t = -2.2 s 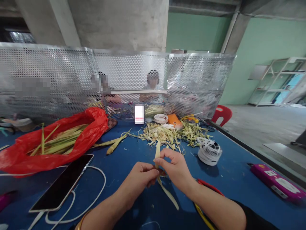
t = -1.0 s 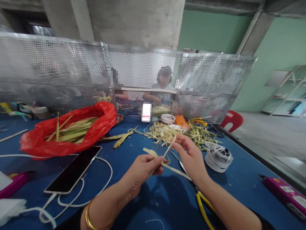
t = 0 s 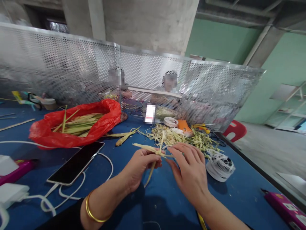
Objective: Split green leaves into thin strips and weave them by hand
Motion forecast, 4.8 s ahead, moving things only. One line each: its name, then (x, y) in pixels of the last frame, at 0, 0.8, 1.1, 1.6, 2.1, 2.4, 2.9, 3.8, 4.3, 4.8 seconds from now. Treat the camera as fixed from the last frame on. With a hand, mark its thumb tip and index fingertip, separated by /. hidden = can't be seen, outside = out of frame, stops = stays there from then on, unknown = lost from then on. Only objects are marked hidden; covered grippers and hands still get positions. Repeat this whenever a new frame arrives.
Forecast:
pale green woven leaf strips: (159, 153) (158, 157) (159, 154) (161, 158) (165, 167) (165, 168) (166, 168) (170, 168) (168, 172) (164, 161)
left hand: (163, 158)/(163, 157) (164, 157)/(160, 161) (160, 149)/(163, 155) (165, 154)/(165, 161) (170, 165)/(170, 173) (171, 167)/(170, 173) (171, 170)/(170, 179) (173, 165)/(168, 178) (174, 176)/(168, 184) (167, 155)/(166, 166)
right hand: (170, 159)/(167, 154) (174, 164)/(168, 169) (169, 163)/(166, 165) (168, 157)/(166, 162) (169, 158)/(174, 168) (173, 151)/(175, 162) (166, 160)/(168, 167) (169, 156)/(171, 164) (168, 160)/(171, 168) (172, 150)/(170, 153)

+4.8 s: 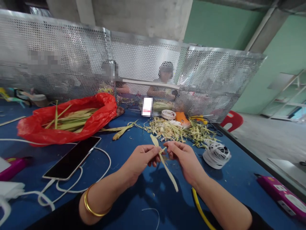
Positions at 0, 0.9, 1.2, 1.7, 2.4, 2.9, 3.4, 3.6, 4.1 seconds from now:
pale green woven leaf strips: (160, 153) (163, 159) (162, 156) (163, 157) (159, 146) (157, 147) (156, 148) (156, 150) (157, 154)
left hand: (163, 146)/(163, 157) (169, 158)/(166, 165) (167, 152)/(164, 163) (168, 155)/(167, 161) (163, 149)/(165, 148) (160, 148)/(160, 142) (160, 147)/(159, 147) (160, 149)/(158, 148) (163, 151)/(162, 153)
right hand: (169, 141)/(167, 145) (165, 148)/(167, 155) (164, 147)/(165, 152) (166, 145)/(165, 150) (158, 157)/(158, 167) (158, 160)/(159, 169) (162, 156)/(161, 161) (159, 161)/(159, 169) (165, 144)/(167, 152)

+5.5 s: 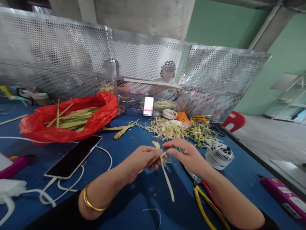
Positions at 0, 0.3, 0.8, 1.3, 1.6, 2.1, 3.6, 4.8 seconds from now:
pale green woven leaf strips: (161, 157) (161, 161) (158, 146) (159, 150) (163, 154) (168, 152) (160, 150) (160, 150)
left hand: (166, 150)/(165, 162) (166, 157)/(166, 165) (160, 142)/(162, 148) (161, 149)/(161, 148) (167, 154)/(167, 153) (156, 139)/(156, 141) (163, 149)/(166, 148) (163, 150)/(163, 147)
right hand: (167, 150)/(163, 149) (166, 152)/(167, 158) (164, 155)/(169, 163) (161, 158)/(165, 169) (167, 146)/(167, 149) (173, 140)/(175, 147) (168, 158)/(163, 156) (166, 155)/(162, 157)

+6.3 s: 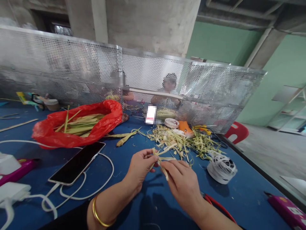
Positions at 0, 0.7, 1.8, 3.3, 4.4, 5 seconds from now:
pale green woven leaf strips: (158, 157) (167, 163) (165, 160) (171, 174) (160, 159) (163, 155)
left hand: (162, 156)/(159, 153) (173, 167)/(172, 164) (167, 161)/(164, 160) (175, 177)/(175, 183) (168, 159)/(163, 164) (167, 160)/(163, 156)
right hand: (167, 169)/(160, 164) (171, 159)/(171, 164) (170, 161)/(177, 171) (173, 156)/(172, 161) (167, 163)/(169, 171) (160, 168)/(161, 177)

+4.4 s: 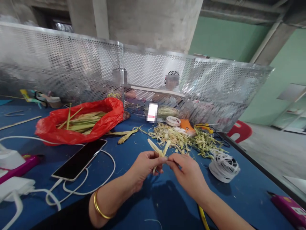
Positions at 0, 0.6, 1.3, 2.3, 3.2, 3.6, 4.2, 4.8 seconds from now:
pale green woven leaf strips: (161, 156) (164, 152) (162, 150) (168, 161) (172, 176) (164, 153) (162, 151) (162, 155)
left hand: (169, 157)/(164, 162) (168, 157)/(165, 154) (164, 153)/(164, 150) (170, 157)/(171, 168) (179, 181)/(169, 192) (166, 153)/(169, 155) (167, 154)/(166, 151) (167, 154)/(165, 159)
right hand: (169, 160)/(170, 168) (161, 165)/(162, 174) (171, 159)/(171, 154) (170, 154)/(171, 159) (168, 159)/(170, 168) (176, 157)/(174, 161) (166, 165)/(167, 173) (169, 161)/(169, 167)

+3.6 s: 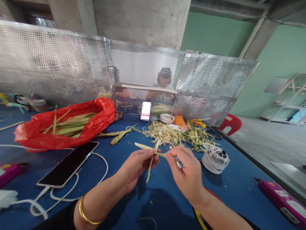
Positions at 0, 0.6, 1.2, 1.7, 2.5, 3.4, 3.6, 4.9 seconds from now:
pale green woven leaf strips: (155, 152) (154, 150) (154, 154) (155, 155) (159, 159) (159, 171) (160, 167) (158, 160)
left hand: (158, 151)/(161, 153) (158, 152)/(158, 149) (158, 153)/(157, 158) (159, 155)/(156, 159) (161, 156)/(161, 165) (164, 169)/(159, 176) (164, 171)/(162, 181) (161, 155)/(159, 165)
right hand: (167, 155)/(165, 159) (157, 163)/(159, 171) (161, 159)/(161, 165) (161, 163)/(163, 173) (161, 153)/(163, 160) (158, 159)/(158, 156) (160, 159)/(161, 165) (166, 149)/(166, 147)

